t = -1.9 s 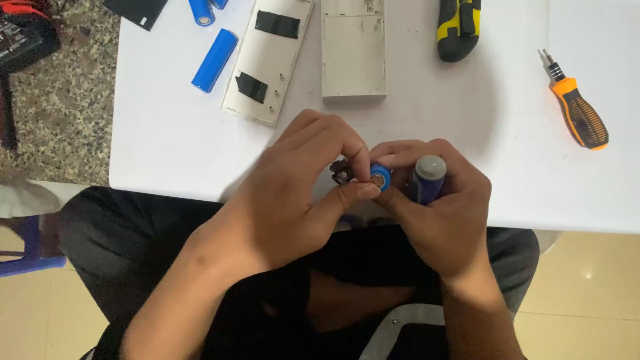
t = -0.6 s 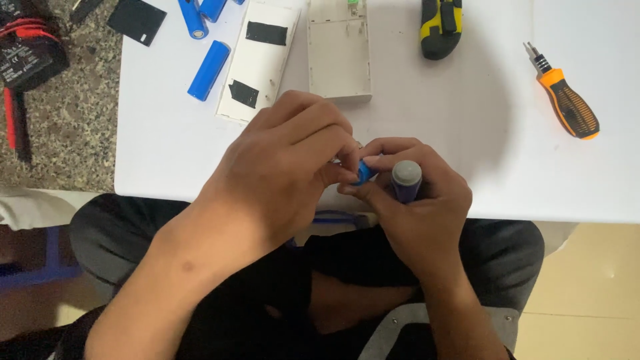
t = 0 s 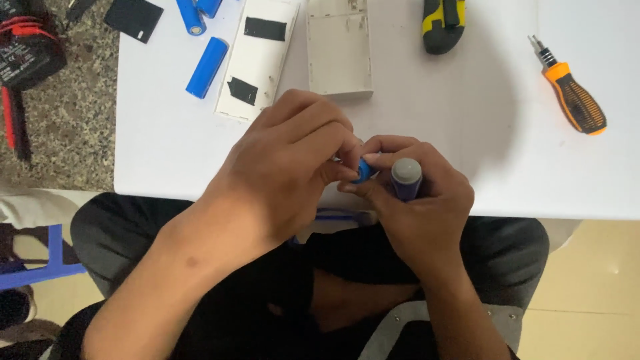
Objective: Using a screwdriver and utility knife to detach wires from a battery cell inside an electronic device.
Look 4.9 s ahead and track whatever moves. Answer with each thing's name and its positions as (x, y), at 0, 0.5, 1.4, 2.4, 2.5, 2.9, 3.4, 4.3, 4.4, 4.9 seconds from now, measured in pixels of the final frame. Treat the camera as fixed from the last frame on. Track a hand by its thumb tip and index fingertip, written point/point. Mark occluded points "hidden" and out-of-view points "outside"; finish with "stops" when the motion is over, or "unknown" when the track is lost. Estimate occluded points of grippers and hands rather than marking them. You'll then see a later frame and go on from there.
blue battery cell with wired circuit board: (364, 171) (378, 167) (371, 168) (383, 152) (383, 150) (383, 152) (383, 147) (378, 98) (382, 104) (335, 110)
blue and grey screwdriver: (406, 179) (427, 174) (423, 177) (431, 147) (430, 144) (432, 137) (427, 139) (434, 130) (447, 125) (519, 6)
left hand: (352, 156)/(343, 168) (371, 150)/(370, 155) (358, 163)/(362, 159) (361, 161)/(361, 115) (357, 159)/(355, 120) (356, 165)/(361, 111) (353, 160)/(350, 107) (383, 125)/(390, 104) (381, 116)/(381, 83) (331, 106)/(357, 85)
right hand: (348, 174)/(373, 164) (356, 172)/(391, 164) (358, 170)/(382, 166) (386, 142)/(387, 134) (389, 140)/(392, 131) (394, 128)/(390, 123) (384, 146)/(391, 119) (394, 114)/(390, 134) (414, 105)/(386, 113) (469, 42)/outside

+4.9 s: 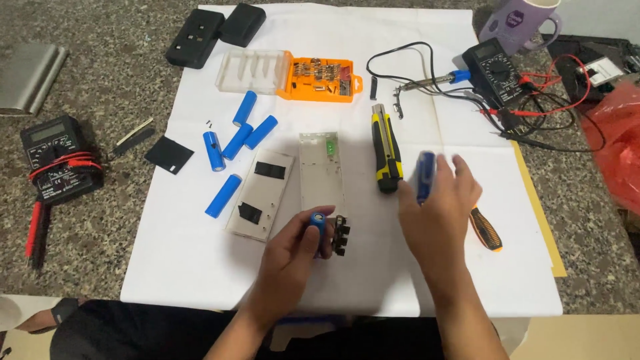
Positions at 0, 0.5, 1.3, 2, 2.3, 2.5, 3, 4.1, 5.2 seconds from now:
yellow and black utility knife: (386, 149) (384, 142) (417, 265) (403, 279) (408, 285) (396, 283) (379, 281) stops
left hand: (317, 228)/(333, 212) (331, 244)/(328, 219) (322, 236)/(322, 215) (330, 238)/(325, 216) (331, 238)/(328, 217) (328, 238)/(325, 216) (323, 240)/(332, 219) (342, 257)/(332, 229) (342, 253)/(332, 227)
right hand: (405, 186)/(440, 157) (388, 163)/(404, 144) (410, 295)/(407, 265) (409, 303)/(388, 273) (418, 299)/(389, 285) (399, 305)/(391, 267) (381, 299)/(379, 258) (378, 291)/(377, 256) (378, 289)/(377, 255)

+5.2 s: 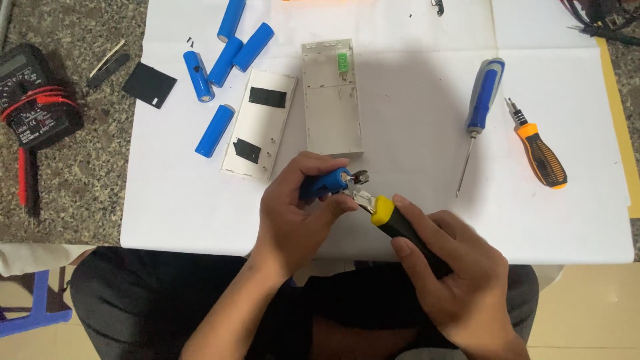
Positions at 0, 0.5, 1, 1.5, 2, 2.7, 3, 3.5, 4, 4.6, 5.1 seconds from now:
blue battery cell with wired circuit board: (326, 184) (323, 173) (320, 176) (320, 174) (333, 181) (353, 191) (350, 196) (355, 192) stops
yellow and black utility knife: (402, 230) (546, 170) (623, 128) (638, 107) (564, 94) (574, 111) stops
orange and black screwdriver: (539, 150) (539, 150) (539, 150) (539, 150) (539, 150) (505, 188) (470, 170) (499, 164) (528, 158) (514, 156) (497, 151)
left hand: (358, 199)/(345, 167) (336, 178)/(336, 158) (333, 181)/(335, 161) (333, 181)/(335, 162) (355, 192)/(347, 171) (361, 196)/(356, 179) (352, 199)/(349, 190) (351, 195)/(355, 186) stops
right hand: (402, 240)/(402, 200) (553, 165)/(538, 145) (612, 134)/outside (602, 118)/outside (551, 124)/(568, 85) (480, 173)/(489, 166) (474, 141)/(490, 136) (517, 134)/(483, 188) (501, 120)/(477, 178) (471, 101)/(466, 156) (455, 89)/(455, 144)

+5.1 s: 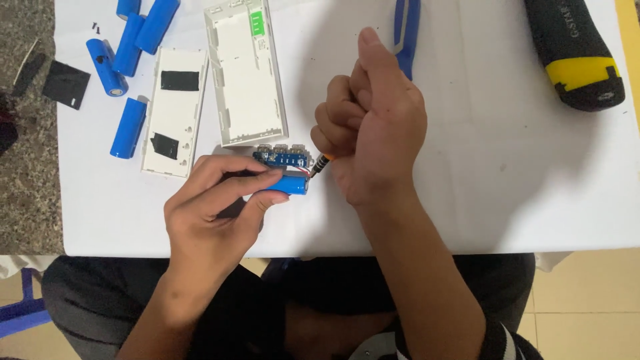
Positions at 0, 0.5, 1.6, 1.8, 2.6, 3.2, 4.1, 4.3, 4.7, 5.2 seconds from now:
orange and black screwdriver: (342, 135) (338, 134) (333, 133) (342, 132) (331, 137) (321, 138) (343, 147) (344, 146) (344, 150) (340, 145)
right hand: (363, 37)/(380, 112) (348, 32)/(369, 104) (333, 31)/(353, 94) (363, 20)/(375, 97) (339, 40)/(357, 102) (311, 42)/(340, 95) (380, 53)/(375, 118) (383, 55)/(376, 113) (387, 57)/(379, 121) (372, 49)/(377, 116)

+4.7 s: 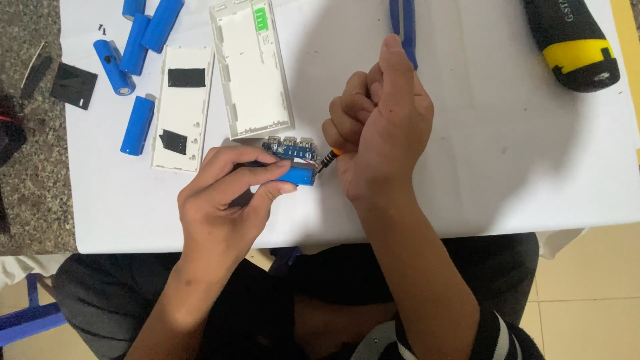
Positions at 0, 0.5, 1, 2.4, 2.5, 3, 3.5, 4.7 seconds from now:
orange and black screwdriver: (350, 137) (345, 132) (335, 129) (343, 135) (345, 134) (344, 134) (342, 133) (339, 129)
right hand: (390, 44)/(384, 107) (375, 36)/(381, 102) (346, 28)/(359, 86) (363, 37)/(372, 96) (368, 33)/(374, 96) (370, 36)/(376, 99) (367, 32)/(376, 96) (356, 28)/(372, 89)

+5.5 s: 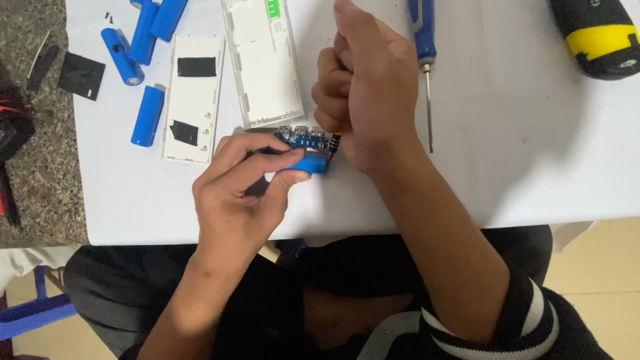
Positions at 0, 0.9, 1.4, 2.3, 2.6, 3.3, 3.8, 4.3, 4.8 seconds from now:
blue battery cell with wired circuit board: (303, 163) (301, 155) (302, 154) (255, 155) (252, 158) (271, 163) (281, 169) (281, 171) (293, 178)
orange and black screwdriver: (340, 118) (360, 107) (361, 110) (327, 84) stops
left hand: (304, 166)/(301, 157) (303, 160)/(299, 148) (304, 161)/(298, 150) (247, 160)/(257, 142) (255, 159)/(264, 145) (271, 164)/(277, 153) (280, 169)/(284, 158) (279, 170)/(288, 161) (292, 179)/(293, 167)
right hand: (338, 8)/(367, 70) outside/(388, 52) outside/(399, 72) (305, 124)/(292, 112) (281, 149)/(280, 151) (320, 156)/(316, 158) (321, 168)/(322, 175) (325, 173)/(328, 171) (383, 101)/(416, 36)

